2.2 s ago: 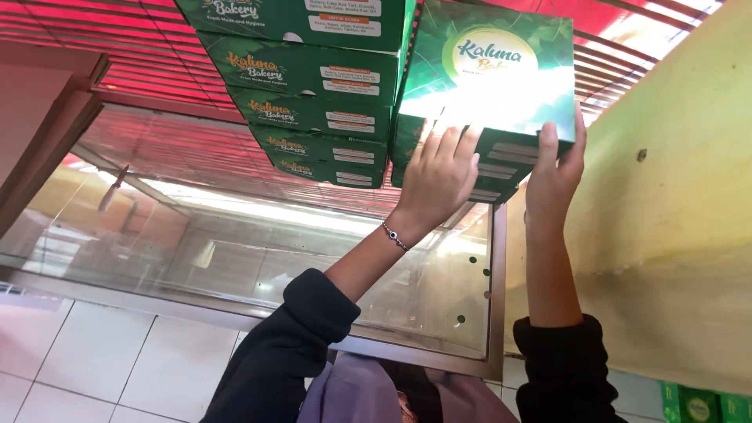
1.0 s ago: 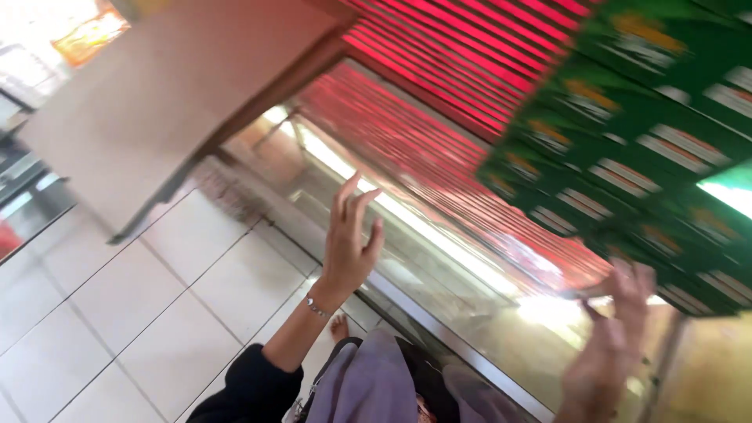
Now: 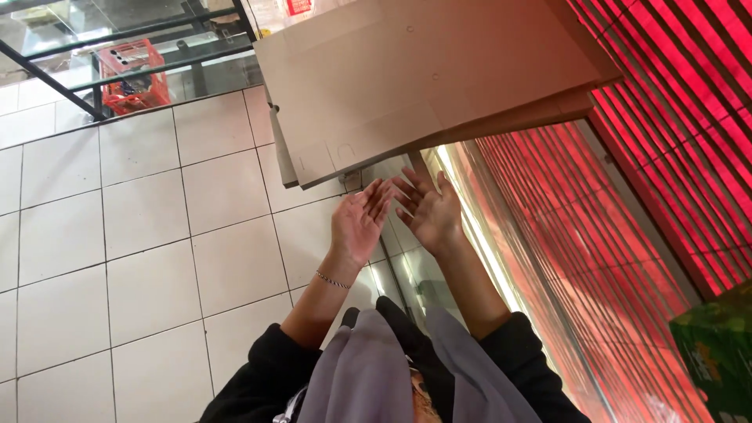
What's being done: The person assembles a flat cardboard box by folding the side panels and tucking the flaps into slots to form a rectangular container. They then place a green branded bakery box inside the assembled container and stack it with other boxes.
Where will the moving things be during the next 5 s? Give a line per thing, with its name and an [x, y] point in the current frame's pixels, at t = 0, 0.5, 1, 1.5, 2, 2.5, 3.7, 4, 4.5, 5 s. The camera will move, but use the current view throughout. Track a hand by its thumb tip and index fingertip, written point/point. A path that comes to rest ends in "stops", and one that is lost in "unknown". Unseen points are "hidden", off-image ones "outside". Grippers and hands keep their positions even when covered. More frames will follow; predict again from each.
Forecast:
flat cardboard box blank with green printed side: [423, 73] [423, 73] [401, 60] [390, 47] [412, 64] [501, 120] [566, 159] [549, 154] [520, 146] [508, 145]
left hand: [360, 194]/[381, 181] [381, 193]/[391, 178] [392, 204]/[404, 188] [388, 201]/[400, 180] [340, 194]/[357, 185] [303, 153]/[337, 143] [404, 213]/[403, 201] [378, 201]/[381, 197] [349, 178]/[350, 169] [338, 169]/[343, 162]
right hand: [442, 174]/[404, 171] [403, 172]/[401, 149] [392, 180]/[382, 165] [396, 157]/[385, 144] [421, 154]/[408, 139] [523, 219]/[503, 204] [581, 278]/[590, 264] [552, 257]/[585, 247] [534, 239]/[545, 252] [525, 242]/[522, 241]

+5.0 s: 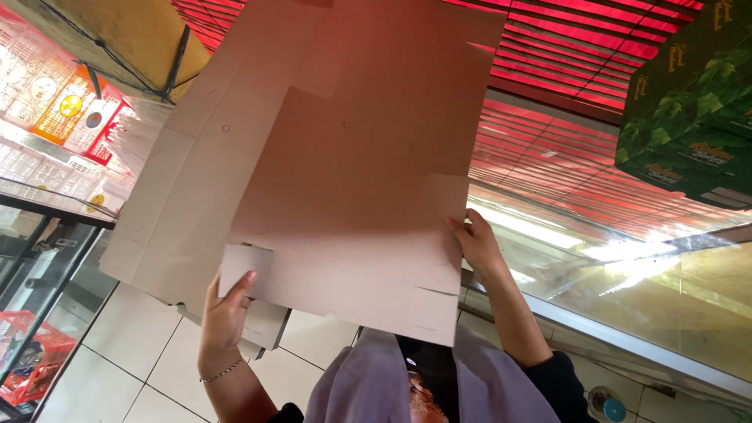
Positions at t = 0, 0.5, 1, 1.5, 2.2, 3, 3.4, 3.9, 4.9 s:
flat cardboard box blank with green printed side: [370, 167] [382, 167] [379, 170] [408, 164] [411, 174] [479, 193] [484, 194] [492, 200] [495, 191]
left hand: [250, 273]/[252, 261] [274, 282]/[279, 278] [261, 279]/[267, 275] [316, 293]/[322, 262] [277, 205]/[300, 190] [384, 221]/[383, 195] [393, 218]/[386, 191] [400, 247]/[388, 214] [460, 252]/[455, 214]
right hand: [450, 219]/[450, 218] [468, 216]/[466, 214] [465, 210]/[464, 205] [502, 205]/[497, 197] [507, 225]/[501, 216] [573, 248]/[571, 253] [568, 252]/[581, 262] [560, 260]/[585, 249] [514, 249]/[536, 220]

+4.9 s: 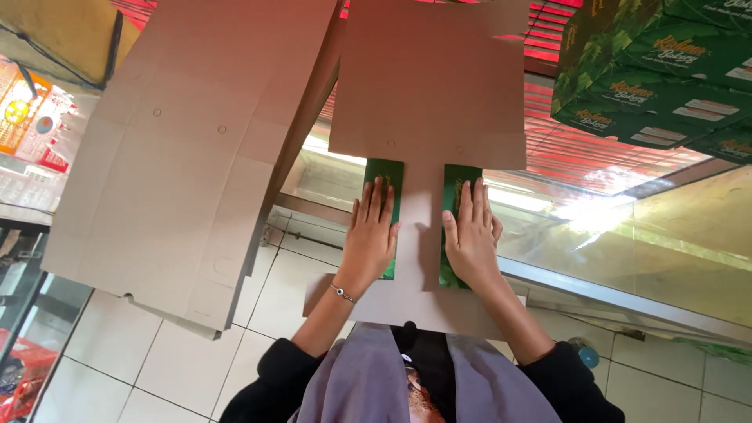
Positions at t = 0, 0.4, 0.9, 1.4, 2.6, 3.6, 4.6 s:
flat cardboard box blank with green printed side: [425, 159] [424, 158] [428, 167] [430, 178] stops
left hand: [398, 223]/[388, 186] [398, 224]/[388, 188] [369, 221]/[362, 179] [305, 279]/[321, 273] [372, 305]/[377, 307] [355, 332]/[380, 302] [368, 299]/[377, 277]
right hand: [449, 214]/[469, 184] [432, 219]/[466, 189] [505, 212]/[504, 191] [536, 298]/[536, 302] [462, 316]/[477, 315] [424, 365]/[415, 300] [451, 322]/[434, 286]

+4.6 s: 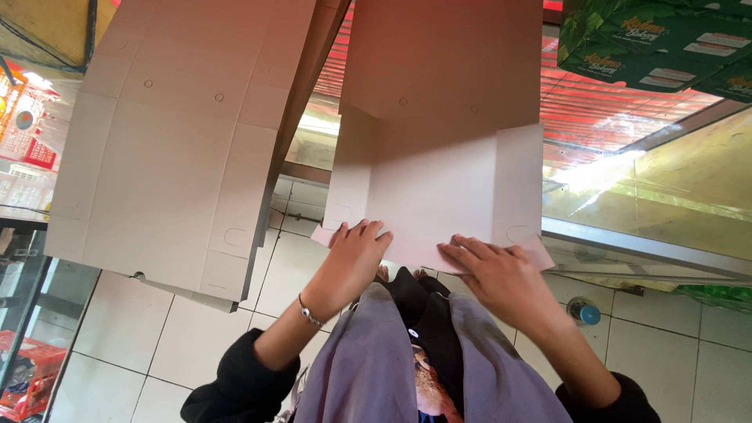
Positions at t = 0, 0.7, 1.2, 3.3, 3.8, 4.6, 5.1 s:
flat cardboard box blank with green printed side: [437, 132] [436, 118] [432, 108] [435, 114] [436, 115] [433, 113] [429, 119]
left hand: [379, 258]/[386, 236] [389, 215]/[422, 184] [427, 232]/[427, 187] unknown
right hand: [464, 271]/[445, 239] [470, 218]/[477, 203] [450, 227]/[442, 191] [450, 255]/[446, 195] [448, 258]/[444, 196] [448, 258]/[442, 197] [443, 261]/[437, 203]

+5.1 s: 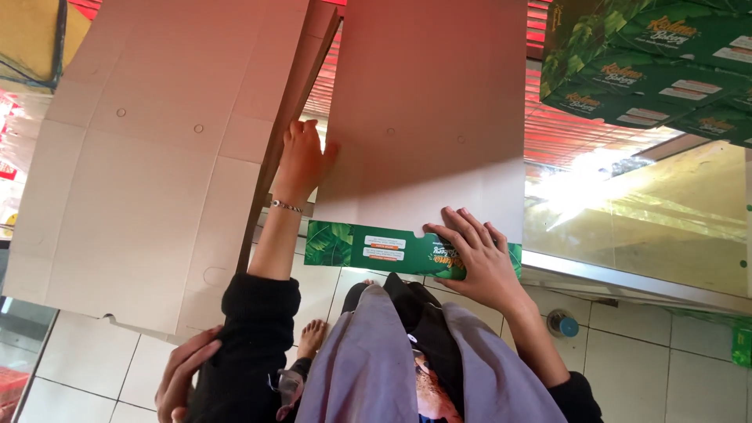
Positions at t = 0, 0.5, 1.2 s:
left hand: [336, 143]/[314, 119] [345, 145]/[321, 121] [356, 133]/[361, 102]
right hand: [437, 284]/[432, 227] [507, 186]/[512, 163] [525, 134]/[524, 127]

